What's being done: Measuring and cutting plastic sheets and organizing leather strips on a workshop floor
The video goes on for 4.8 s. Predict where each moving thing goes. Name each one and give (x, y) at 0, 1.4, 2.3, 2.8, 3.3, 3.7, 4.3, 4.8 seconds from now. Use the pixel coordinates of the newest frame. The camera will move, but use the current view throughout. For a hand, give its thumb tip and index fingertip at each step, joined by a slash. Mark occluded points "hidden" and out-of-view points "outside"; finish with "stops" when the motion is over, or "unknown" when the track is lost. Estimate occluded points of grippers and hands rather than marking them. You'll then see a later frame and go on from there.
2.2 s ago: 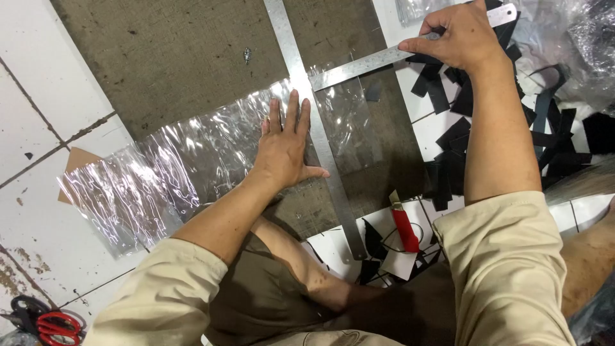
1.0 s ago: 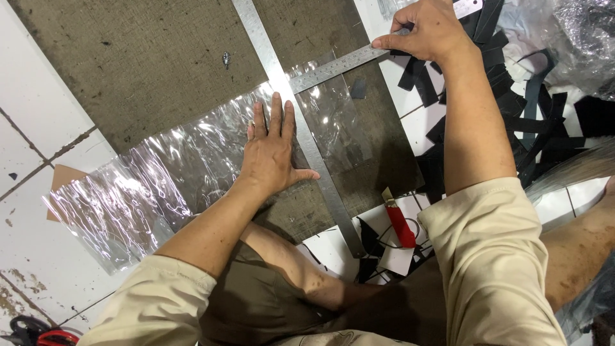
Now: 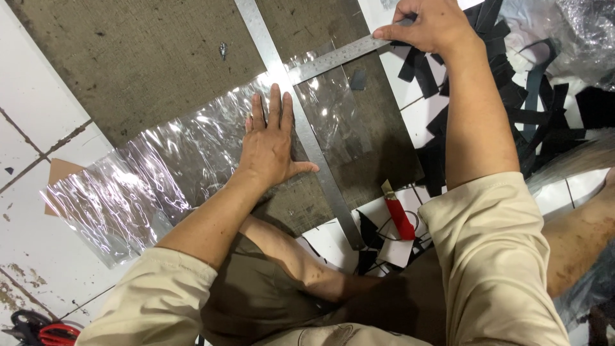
short steel ruler: (384, 38) (422, 131) (421, 132) (420, 132) (420, 133) (424, 134) (409, 102) (373, 103)
red utility knife: (398, 215) (398, 215) (398, 215) (398, 215) (398, 215) (398, 215) (398, 215) (393, 204)
right hand: (377, 37)/(400, 28) (409, 129)/(428, 125) (408, 131)/(427, 124) (409, 131)/(426, 126) (409, 132)/(426, 127) (412, 131)/(430, 126) (428, 106)/(429, 108) (375, 204)/(400, 184)

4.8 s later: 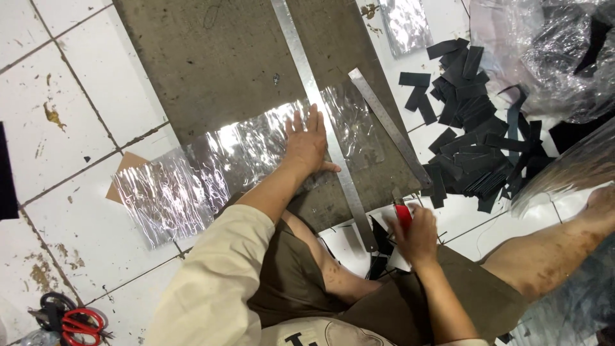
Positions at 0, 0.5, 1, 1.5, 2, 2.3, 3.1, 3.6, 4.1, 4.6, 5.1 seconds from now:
red utility knife: (403, 217) (377, 166) (334, 109) (345, 150) (360, 194) (366, 210) (329, 106) (361, 202) (336, 108) (341, 147) (349, 133)
right hand: (385, 219)/(408, 202) (372, 180)/(374, 151) (339, 126)/(331, 102) (350, 162)/(348, 141) (362, 214)/(360, 183) (366, 232)/(368, 200) (338, 120)/(328, 101) (366, 222)/(365, 191) (345, 123)/(338, 94) (354, 156)/(341, 136) (352, 145)/(352, 122)

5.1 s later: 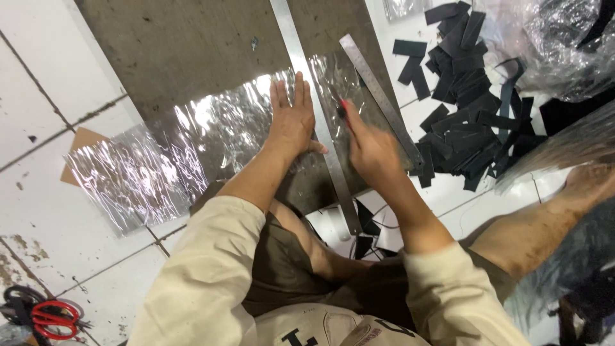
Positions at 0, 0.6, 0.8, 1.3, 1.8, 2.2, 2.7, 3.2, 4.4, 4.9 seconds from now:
short steel ruler: (383, 102) (383, 102) (383, 102) (383, 102) (383, 102) (383, 102) (390, 112) (391, 92) (441, 141) (441, 138)
red utility knife: (347, 113) (335, 125) (355, 191) (318, 73) (348, 177) (390, 174) (406, 180) stops
clear plastic rectangle: (342, 96) (342, 96) (342, 96) (342, 96) (342, 96) (342, 96) (342, 96) (372, 123) hidden hidden
left hand: (325, 153)/(305, 83) (324, 147)/(305, 81) (326, 148)/(304, 80) (322, 153)/(303, 82) (322, 147)/(303, 74) (340, 109)/(315, 53) (334, 115)/(319, 68) (338, 123)/(324, 76) (360, 52)/(375, 63) (362, 52)/(382, 61)
right hand: (349, 126)/(350, 101) (344, 144)/(333, 111) (364, 213)/(355, 180) (328, 91)/(318, 61) (356, 198)/(347, 164) (380, 188)/(386, 162) (386, 121)/(401, 106) (377, 107)/(394, 100) (421, 133)/(443, 143) (415, 132)/(440, 142)

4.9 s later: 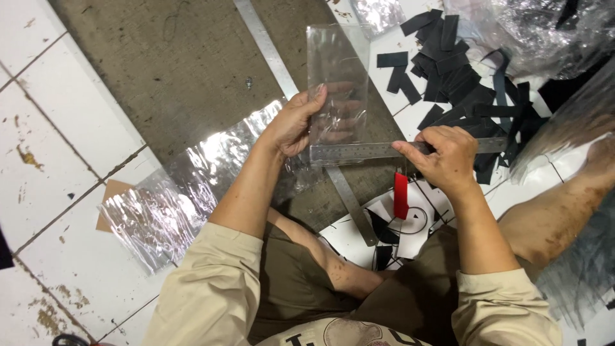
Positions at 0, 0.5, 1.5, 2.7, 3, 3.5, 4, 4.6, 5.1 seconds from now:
short steel ruler: (407, 149) (408, 147) (440, 82) (368, 115) (352, 110) stops
clear plastic rectangle: (337, 92) (360, 78) (402, 88) (325, 87) (336, 73) outside outside hidden hidden
stack of clear plastic rectangles: (378, 12) (378, 12) (378, 12) (378, 12) (378, 12) (378, 12) (378, 12) outside outside
left hand: (325, 84)/(348, 86) (326, 84)/(347, 83) (348, 115)/(352, 90) (297, 91)/(294, 84) (318, 76)/(307, 66) (320, 90)/(298, 65) stops
right hand: (395, 144)/(421, 148) (396, 142)/(421, 147) (431, 73)/(454, 87) (371, 123)/(371, 113) (351, 120)/(351, 110) outside outside (348, 5)/outside (363, 13)/outside

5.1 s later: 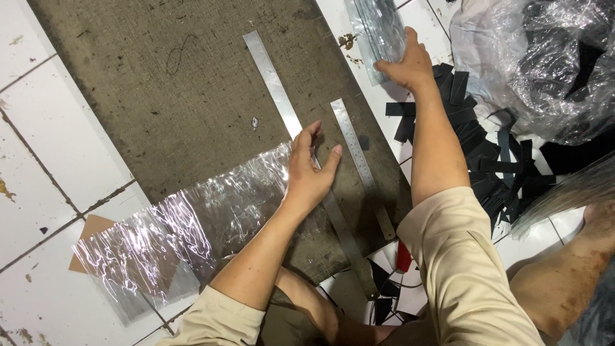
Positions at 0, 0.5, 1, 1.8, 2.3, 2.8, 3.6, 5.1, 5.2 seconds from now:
stack of clear plastic rectangles: (379, 34) (377, 34) (377, 31) (377, 25) (379, 56) (331, 204) (346, 239) stops
left hand: (339, 152)/(318, 123) (339, 152)/(318, 123) (339, 150)/(318, 122) (340, 149)/(320, 122) (343, 147)/(319, 125) (365, 207)/(341, 172) (366, 230)/(347, 191) stops
right hand: (376, 69)/(406, 28) (380, 65)/(407, 27) (374, 65)/(403, 26) (364, 70)/(405, 23) (375, 84)/(389, 60) (325, 224)/(339, 176) (369, 191)/(360, 188) (370, 189)/(371, 182) (371, 187)/(371, 182)

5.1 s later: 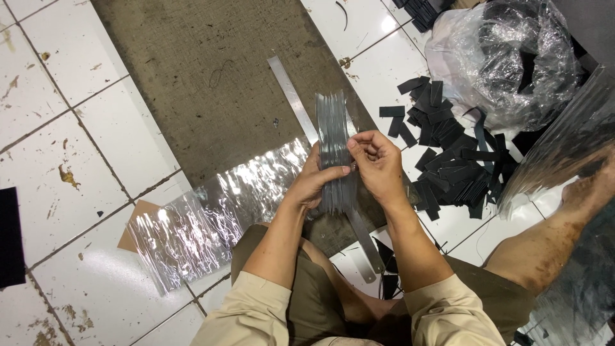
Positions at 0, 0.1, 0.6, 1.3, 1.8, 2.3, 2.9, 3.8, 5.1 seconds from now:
stack of clear plastic rectangles: (335, 153) (336, 152) (339, 154) (339, 154) (341, 153) (342, 154) (341, 154) (346, 155) (347, 159)
left hand: (350, 172)/(337, 146) (351, 172)/(337, 146) (354, 174)/(338, 139) (355, 173)/(341, 145) (355, 174)/(342, 146) (357, 175)/(343, 145) (355, 174)/(341, 145) (356, 181)/(341, 141) (362, 183)/(340, 141)
right hand: (352, 141)/(353, 139) (353, 141)/(353, 140) (356, 136)/(356, 144) (353, 137)/(353, 141) (362, 135)/(359, 128) (358, 141)/(352, 134) (348, 143)/(353, 132) (356, 134)/(357, 135) (352, 136)/(358, 137)

